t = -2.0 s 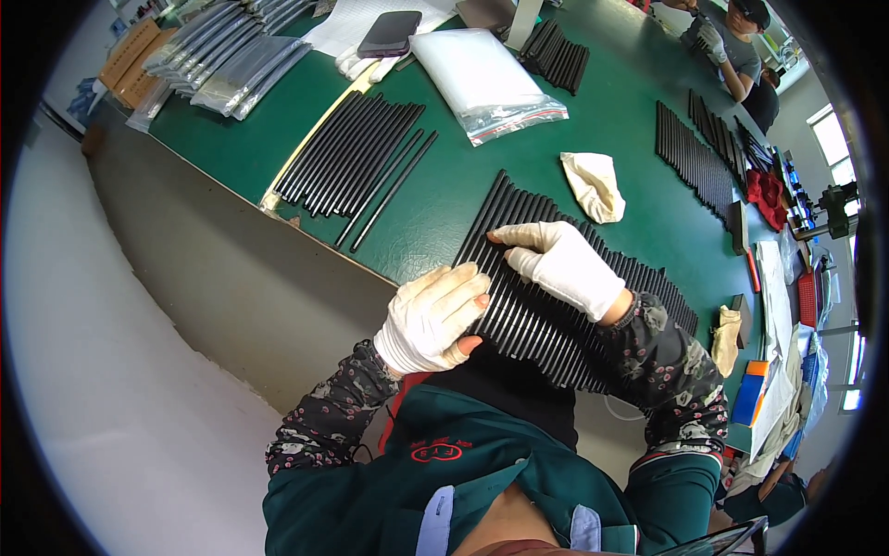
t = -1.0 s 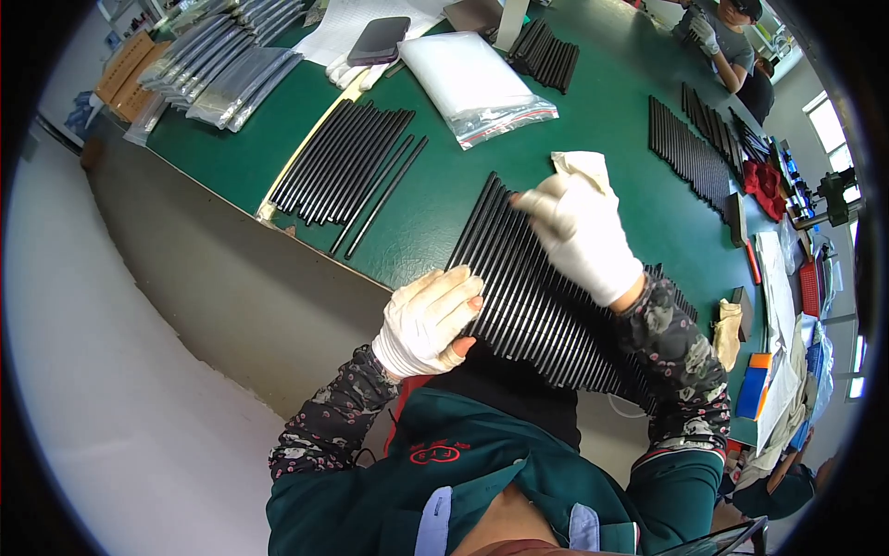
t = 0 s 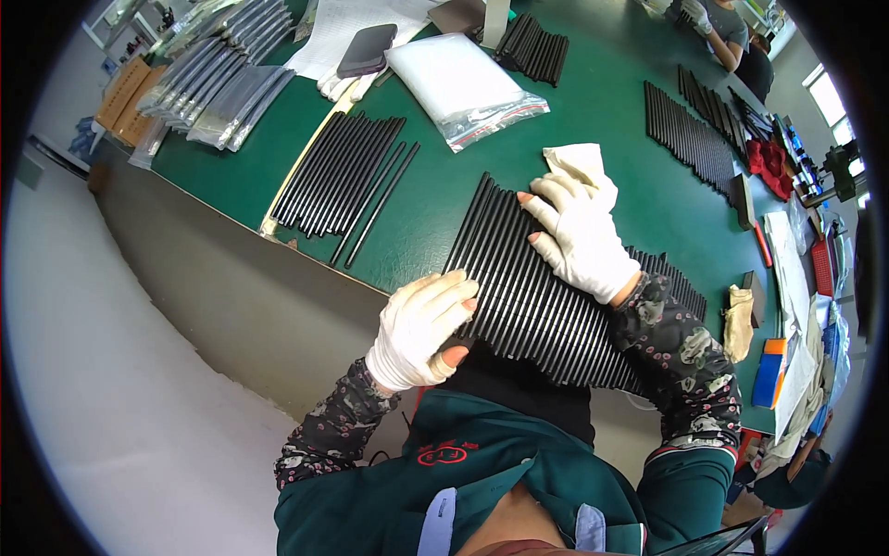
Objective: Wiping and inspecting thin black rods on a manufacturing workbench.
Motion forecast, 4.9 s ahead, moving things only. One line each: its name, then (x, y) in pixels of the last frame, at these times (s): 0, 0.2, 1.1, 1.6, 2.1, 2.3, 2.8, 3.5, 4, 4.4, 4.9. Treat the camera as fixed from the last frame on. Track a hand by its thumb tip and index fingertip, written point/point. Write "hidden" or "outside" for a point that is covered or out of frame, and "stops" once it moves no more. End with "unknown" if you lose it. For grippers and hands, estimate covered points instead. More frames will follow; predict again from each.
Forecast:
white cloth: (578, 164) (578, 164) (578, 164) (578, 164) (555, 156) (529, 166) (483, 223) (561, 197) (571, 194) stops
left hand: (474, 349)/(472, 301) (455, 305)/(455, 276) (459, 292)/(458, 267) (460, 291)/(463, 267) (459, 291)/(462, 270) (460, 290)/(461, 270) (454, 288)/(458, 272) (449, 287)/(457, 274) (433, 269)/(434, 255) (415, 259)/(414, 245) (441, 295)/(419, 264)
right hand: (532, 235)/(529, 193) (534, 234)/(524, 204) (501, 239)/(486, 229) (494, 242)/(501, 220) (555, 175)/(543, 151) (531, 192)/(519, 176) (497, 247)/(482, 242) (584, 199)/(586, 183) (668, 312)/(673, 301) (737, 323)/(741, 311) (756, 253)/(755, 243)

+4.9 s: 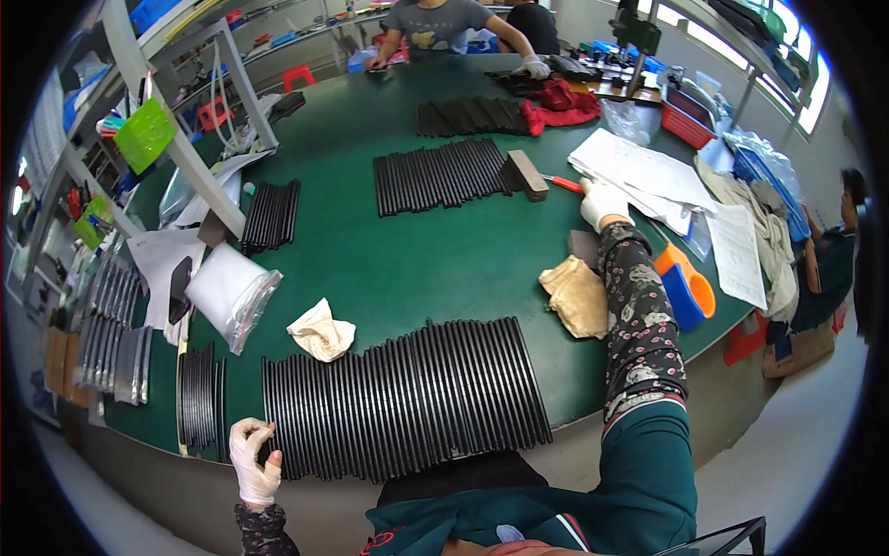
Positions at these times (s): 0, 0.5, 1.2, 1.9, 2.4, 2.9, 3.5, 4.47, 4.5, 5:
red utility knife: (567, 183) (601, 162) (299, 400) (302, 400) (301, 399) (327, 335) (505, 219) (498, 231) stops
left hand: (282, 451)/(268, 434) (289, 448)/(274, 425) stops
right hand: (588, 192)/(584, 183) (616, 179)/(612, 177) (335, 407)/(320, 383) (336, 405)/(318, 385) (331, 402)/(317, 383) (358, 335)/(352, 315) (524, 230)/(517, 206) (514, 247)/(509, 224) unknown

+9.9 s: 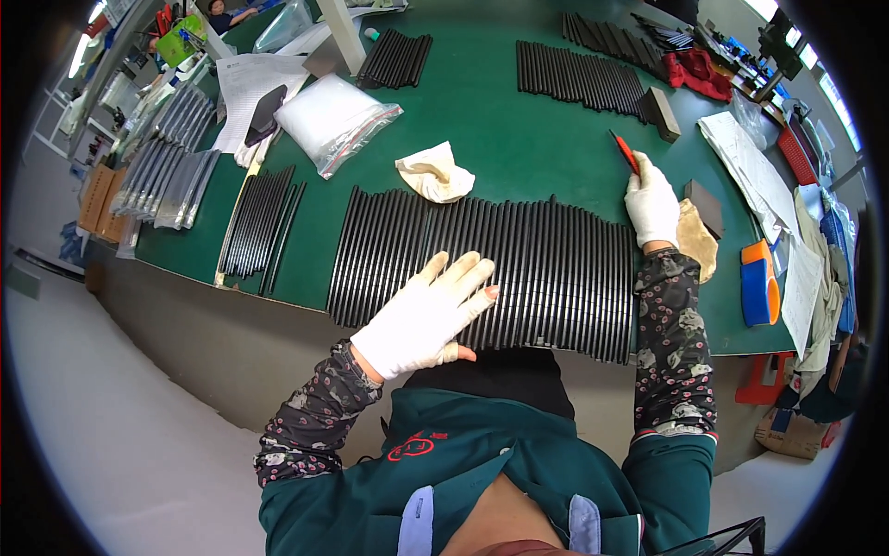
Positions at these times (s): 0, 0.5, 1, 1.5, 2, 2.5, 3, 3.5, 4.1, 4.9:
left hand: (469, 361)/(496, 289) (490, 368)/(514, 294) (506, 367)/(536, 293) (532, 384)/(574, 324) (549, 366)/(586, 315) (550, 364)/(583, 313) (566, 365)/(593, 311) (547, 364)/(582, 311) (611, 374)/(644, 328) (618, 377)/(639, 324)
right hand: (633, 173)/(635, 152) (633, 174)/(634, 153) (627, 176)/(628, 154) (623, 165)/(613, 135) (567, 168)/(530, 165) (562, 181)/(526, 174) (576, 185)/(541, 176) (595, 176)/(562, 167) (607, 192)/(566, 182) (559, 247)/(549, 191)

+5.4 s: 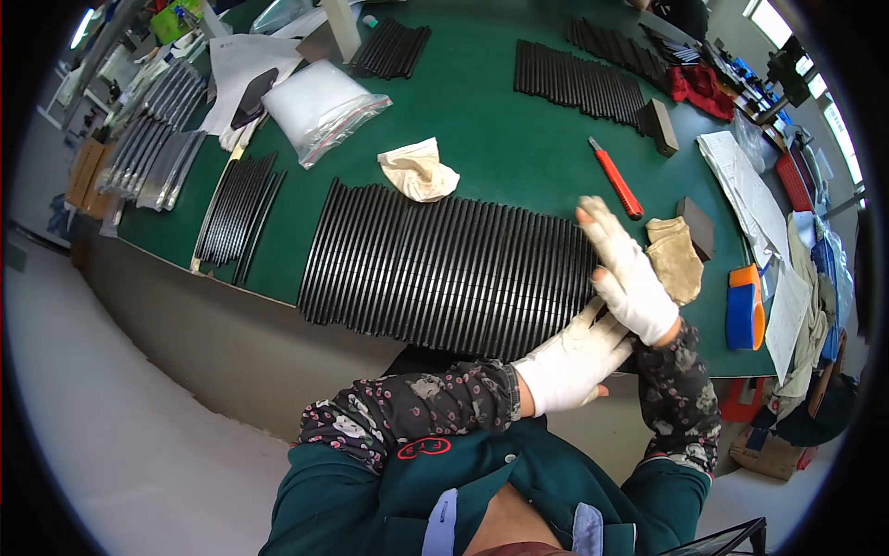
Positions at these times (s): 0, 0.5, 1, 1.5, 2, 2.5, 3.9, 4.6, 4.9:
white cloth: (418, 171) (418, 171) (418, 171) (418, 171) (418, 171) (418, 171) (381, 273) (400, 189) (390, 188)
left hand: (601, 391)/(632, 337) (606, 383)/(626, 334) (495, 408)/(512, 370) (365, 324)/(350, 255) (373, 340)/(363, 257) (377, 342)/(363, 265) (408, 369)/(428, 337) stops
right hand: (585, 281)/(580, 214) (624, 307)/(612, 251) (617, 306)/(608, 254) (609, 305)/(601, 263) (582, 307)/(595, 259) (462, 247)/(436, 206) (428, 297)/(405, 266) (423, 241)/(405, 200) (416, 247)/(398, 197)

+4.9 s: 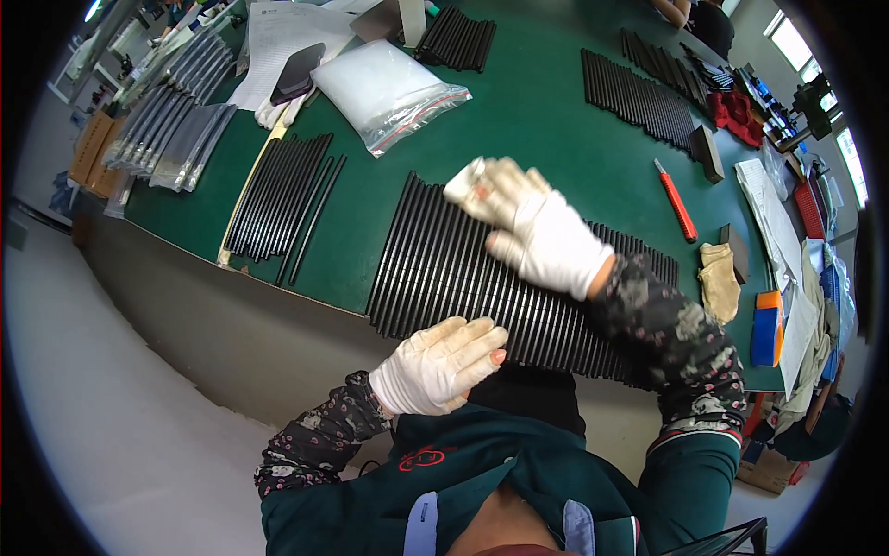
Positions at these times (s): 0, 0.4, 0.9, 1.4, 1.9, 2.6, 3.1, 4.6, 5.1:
white cloth: (468, 188) (440, 300) (426, 247) (404, 198) (429, 169) (507, 284) (563, 253) (580, 332) (588, 276)
left hand: (468, 373)/(500, 349) (468, 374)/(498, 346) (398, 349)/(393, 307) (395, 342)/(393, 310) (388, 339)/(392, 310) (380, 356)/(372, 306) (363, 248)/(354, 199) (344, 239)/(337, 202) (347, 238)/(341, 200)
right hand: (489, 254)/(471, 198) (490, 339)/(458, 275) (476, 337)/(438, 270) (434, 238)/(400, 207) (446, 228)/(416, 196) (549, 329)/(514, 295) (582, 326)/(561, 289) (595, 381)/(585, 330) (598, 334)/(594, 295)

